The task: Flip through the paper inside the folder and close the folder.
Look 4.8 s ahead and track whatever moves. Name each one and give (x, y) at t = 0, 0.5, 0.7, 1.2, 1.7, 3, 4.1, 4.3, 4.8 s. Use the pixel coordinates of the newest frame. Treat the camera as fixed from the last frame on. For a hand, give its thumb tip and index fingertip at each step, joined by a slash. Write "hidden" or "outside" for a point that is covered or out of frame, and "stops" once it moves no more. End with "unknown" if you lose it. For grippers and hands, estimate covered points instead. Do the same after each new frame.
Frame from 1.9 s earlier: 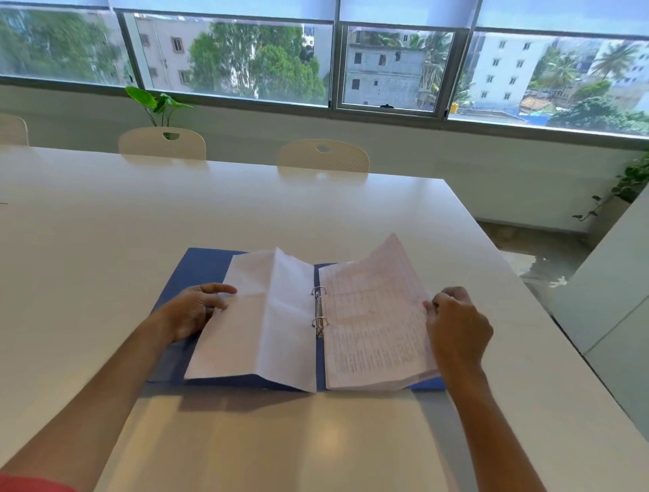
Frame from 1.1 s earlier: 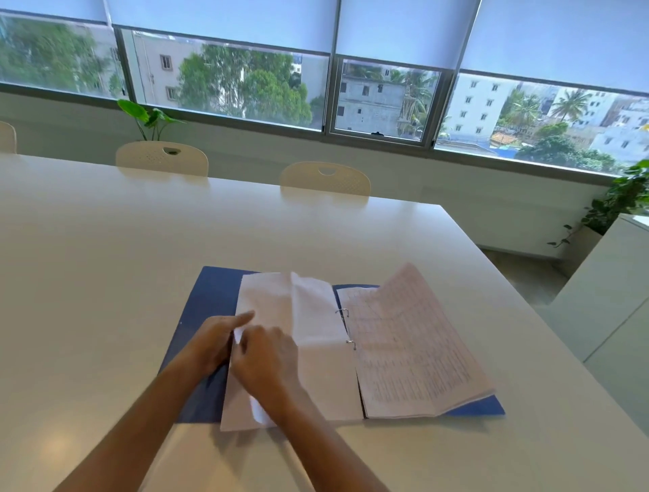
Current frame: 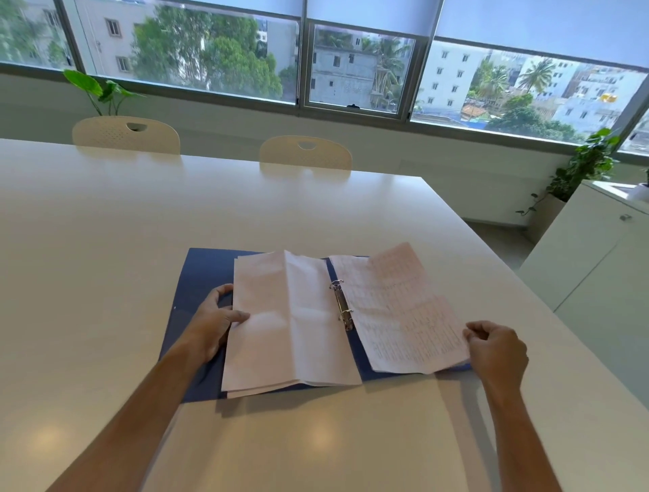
stack of printed paper sheets: (343, 320) (342, 318) (347, 320) (341, 317) (341, 320) (342, 318) (321, 321) (290, 318) (277, 320)
left hand: (248, 317)/(237, 289) (243, 291)/(253, 305) (227, 277)/(250, 310) (242, 309)/(242, 312) (242, 313)/(226, 288) (244, 308)/(251, 311) (240, 297)/(244, 288) (237, 288)/(250, 308) (237, 310)/(241, 311)
right hand: (466, 335)/(467, 330) (365, 280)/(363, 286) (260, 340)/(260, 335) (396, 289)/(412, 282) (456, 333)/(464, 333) (250, 321)/(266, 326) (364, 292)/(394, 318) (284, 303)/(319, 326) (283, 288)/(319, 312)

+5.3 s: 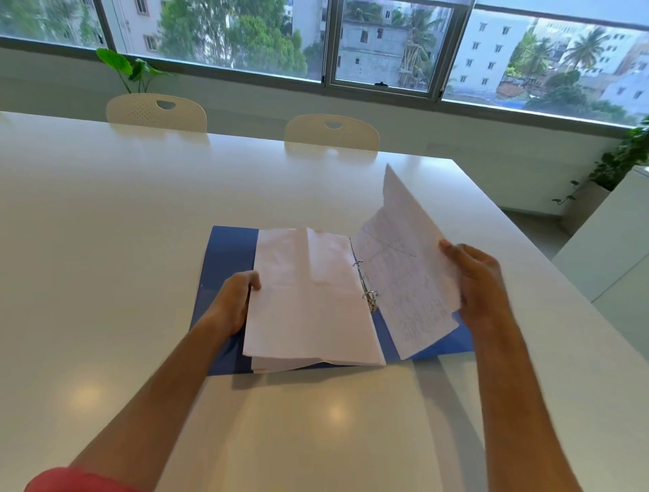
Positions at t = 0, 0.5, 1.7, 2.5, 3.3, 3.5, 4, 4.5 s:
blue ring binder folder: (360, 296) (360, 296) (360, 296) (360, 296) (350, 300) (358, 296) (491, 277) (461, 289)
stack of printed paper sheets: (345, 294) (315, 298) (424, 295) (430, 303) (423, 302) stops
left hand: (263, 289)/(264, 286) (262, 259)/(275, 273) (374, 271)/(367, 257) (377, 284)/(374, 274) (220, 267)/(198, 263) (204, 236)/(208, 239) (396, 216)/(394, 209) (418, 288)/(403, 265)
right hand: (439, 242)/(448, 264) (261, 292)/(271, 306) (434, 249)/(446, 253) (460, 293)/(460, 292) (426, 302)/(448, 282) (426, 302)/(451, 282) (426, 302)/(458, 285) (480, 306)/(475, 300)

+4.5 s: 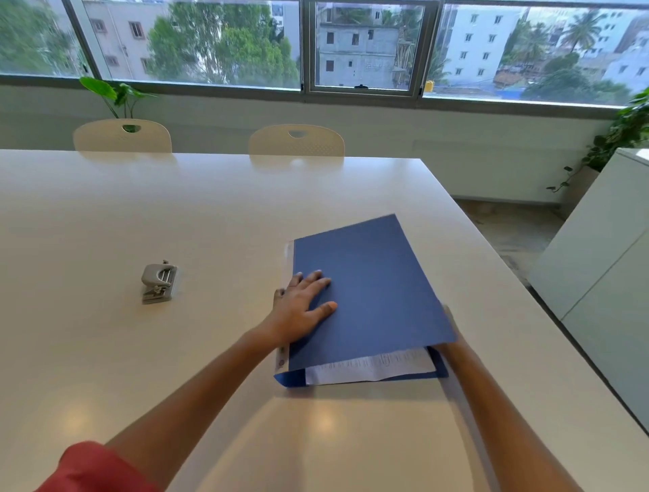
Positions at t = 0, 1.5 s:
left hand: (334, 303)/(328, 278) (308, 285)/(278, 264)
right hand: (413, 315)/(407, 309) (401, 280)/(428, 279)

